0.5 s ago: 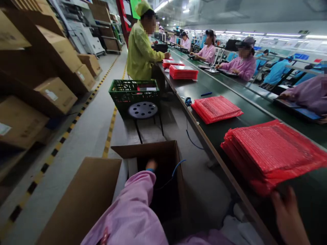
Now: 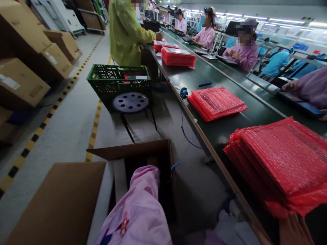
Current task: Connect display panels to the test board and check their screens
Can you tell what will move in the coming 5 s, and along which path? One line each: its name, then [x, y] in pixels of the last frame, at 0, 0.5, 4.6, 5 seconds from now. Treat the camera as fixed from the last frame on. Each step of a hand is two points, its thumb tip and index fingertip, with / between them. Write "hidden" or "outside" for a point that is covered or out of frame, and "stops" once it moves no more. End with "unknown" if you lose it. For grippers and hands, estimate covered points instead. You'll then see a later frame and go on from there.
right hand: [251, 225]/[277, 199] [252, 219]/[269, 198] unknown

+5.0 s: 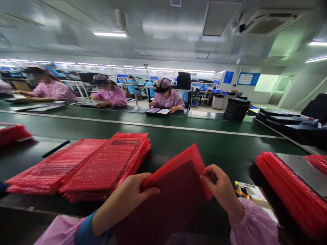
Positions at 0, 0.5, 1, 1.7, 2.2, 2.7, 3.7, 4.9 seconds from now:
red bubble-wrap sleeve: [166, 197] [178, 195] [178, 198] [176, 201] [184, 211] [176, 186] [192, 197] [191, 194]
display panel: [165, 203] [175, 201] [176, 201] [173, 205] [184, 214] [234, 174] [192, 190] [188, 190]
left hand: [160, 189]/[154, 191] [169, 188]/[162, 189] [171, 190]/[161, 192] [169, 196]/[159, 198] [163, 206]/[159, 204] [163, 177]/[165, 182] [180, 211]/[181, 200] [176, 235]/[176, 199]
right hand: [201, 173]/[202, 174] [221, 180]/[220, 172] [217, 182]/[214, 186] [209, 194]/[203, 187] unknown

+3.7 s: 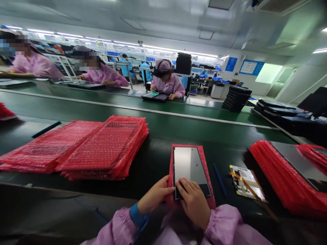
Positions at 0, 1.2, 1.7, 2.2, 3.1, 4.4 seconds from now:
red bubble-wrap sleeve: [190, 177] [189, 175] [191, 170] stops
orange flex ribbon cable: [250, 189] [250, 189] [250, 189] [246, 180] [253, 184] [193, 186]
left hand: [179, 189]/[179, 180] [174, 208]/[174, 179] [174, 205]/[173, 178] [176, 198]/[174, 173] [178, 196]/[177, 173] [178, 176]/[189, 178]
right hand: [183, 195]/[174, 183] [172, 198]/[171, 185] [190, 201]/[185, 186] [246, 183]/[242, 179] [227, 175]/[231, 169] [196, 189]/[190, 177]

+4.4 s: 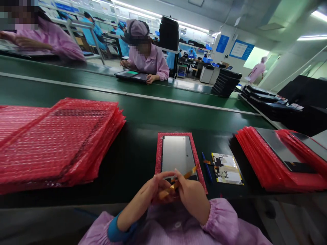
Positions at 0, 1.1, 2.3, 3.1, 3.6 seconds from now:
orange flex ribbon cable: [179, 182] [190, 159] [187, 159] [185, 159] [183, 160]
left hand: [160, 176]/[174, 174] [179, 179]/[178, 167] [168, 195]/[169, 191] stops
right hand: [182, 183]/[175, 170] [181, 180]/[182, 178] [175, 179]/[175, 181] [175, 180]/[175, 182] [175, 181]/[173, 181]

